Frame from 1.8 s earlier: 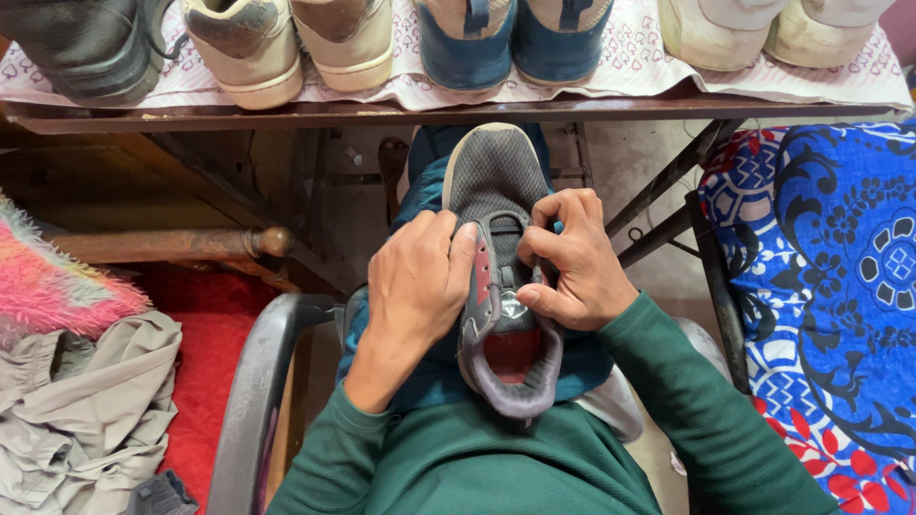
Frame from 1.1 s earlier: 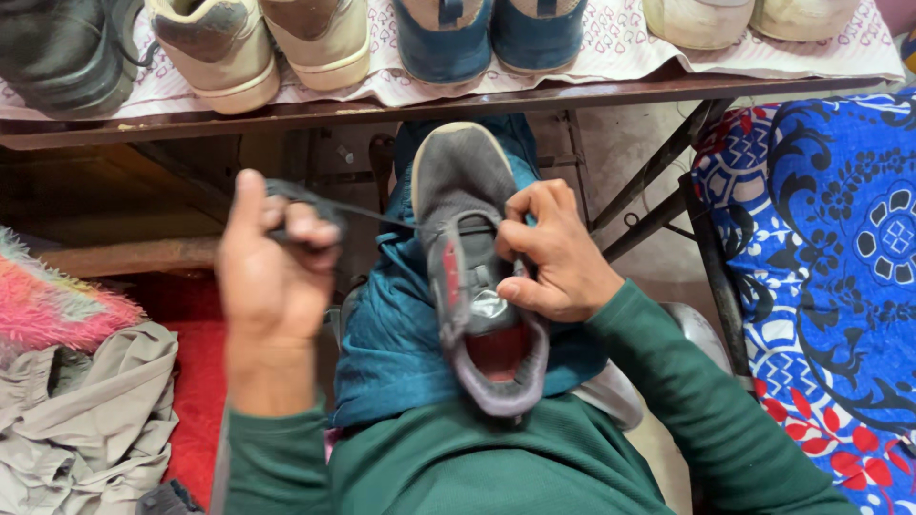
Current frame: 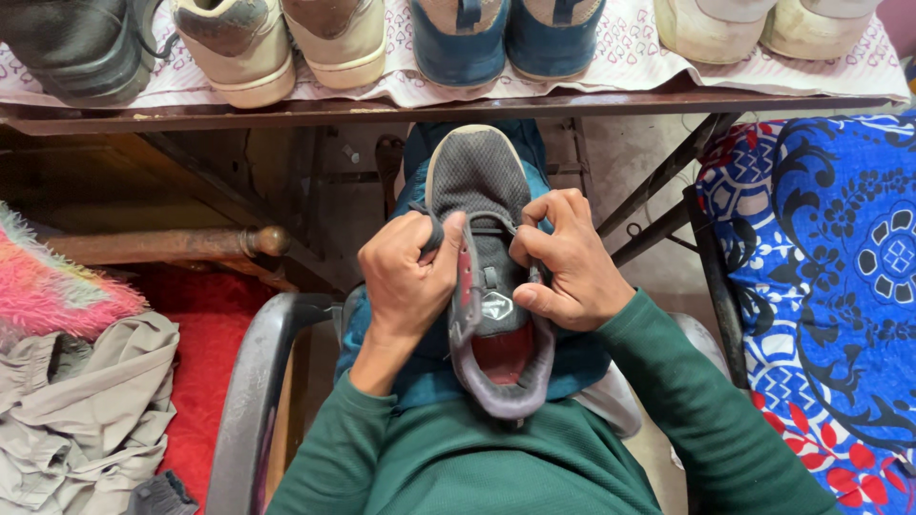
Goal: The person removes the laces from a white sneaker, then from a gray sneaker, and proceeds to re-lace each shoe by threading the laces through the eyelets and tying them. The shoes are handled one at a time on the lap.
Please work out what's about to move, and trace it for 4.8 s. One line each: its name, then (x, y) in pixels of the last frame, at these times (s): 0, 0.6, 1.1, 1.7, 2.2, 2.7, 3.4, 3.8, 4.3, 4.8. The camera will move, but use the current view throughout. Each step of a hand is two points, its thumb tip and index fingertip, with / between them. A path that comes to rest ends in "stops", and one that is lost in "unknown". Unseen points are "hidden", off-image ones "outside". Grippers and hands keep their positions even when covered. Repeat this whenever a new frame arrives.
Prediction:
gray mesh sneaker with red accents: (490, 269) (496, 270) (502, 256) (493, 250) stops
black shoelace: (432, 233) (406, 219) (457, 256) (466, 250) (509, 271) (523, 282) (463, 299) (547, 295) (486, 263) (488, 257)
left hand: (466, 217)/(426, 257) (438, 210)/(407, 247) (518, 271)/(463, 260) (437, 222)/(449, 271) (512, 280)/(496, 320) (518, 293)/(504, 321) (462, 351)/(426, 355) (527, 325)/(567, 322) (504, 282)/(481, 313) (473, 276)/(511, 299)
right hand: (515, 301)/(528, 263) (541, 305)/(519, 244) (560, 287)/(550, 239) (562, 283)/(563, 202) (523, 301)/(509, 240) (549, 276)/(539, 253) (582, 316)/(581, 351) (522, 388)/(504, 406) (614, 272)/(579, 296) (540, 290)/(533, 286)

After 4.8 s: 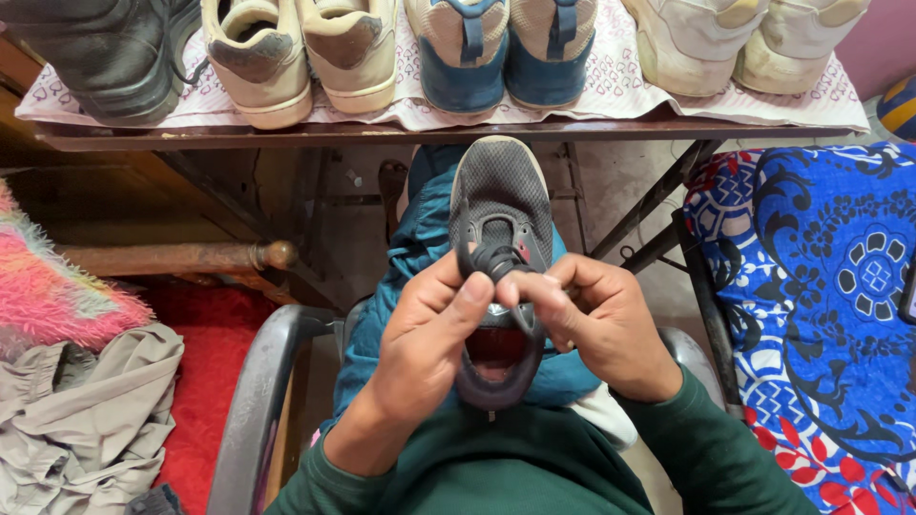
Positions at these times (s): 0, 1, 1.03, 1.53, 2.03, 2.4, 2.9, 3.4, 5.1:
gray mesh sneaker with red accents: (499, 255) (499, 255) (499, 255) (505, 260) (537, 221) (521, 228) (511, 278) (509, 245) outside
black shoelace: (490, 265) (515, 285) (520, 288) (258, 110) outside outside stops
left hand: (476, 280)/(511, 303) (506, 297)/(475, 313) (506, 300)/(475, 317) (178, 32)/(200, 74) unknown
right hand: (538, 300)/(532, 297) (537, 309)/(528, 278) (540, 308)/(531, 274) (556, 315)/(580, 235) (548, 262)/(558, 215) (556, 277)/(556, 241) (567, 371)/(564, 323) (554, 367)/(603, 291) outside

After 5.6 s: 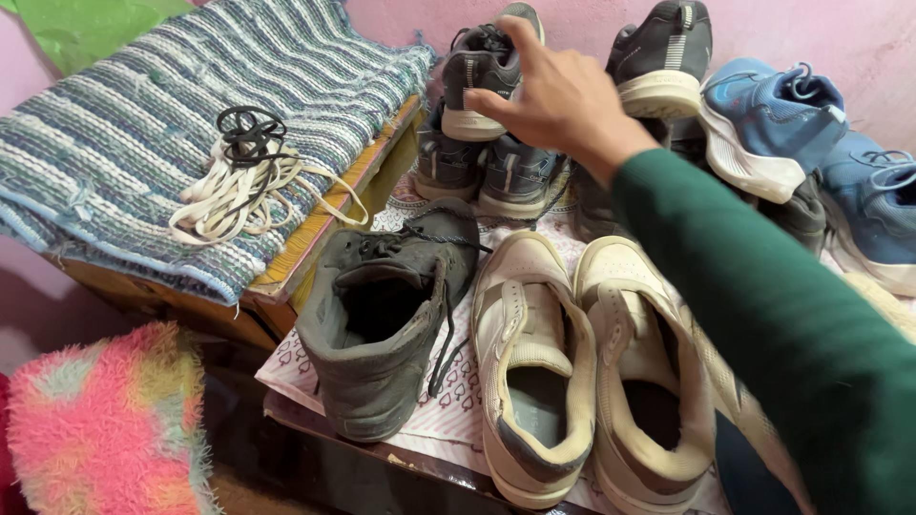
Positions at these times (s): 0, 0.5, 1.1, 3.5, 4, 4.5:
gray mesh sneaker with red accents: (484, 74) (523, 30) outside outside outside outside
right hand: (477, 101)/(510, 24) (498, 85)/(537, 36) unknown

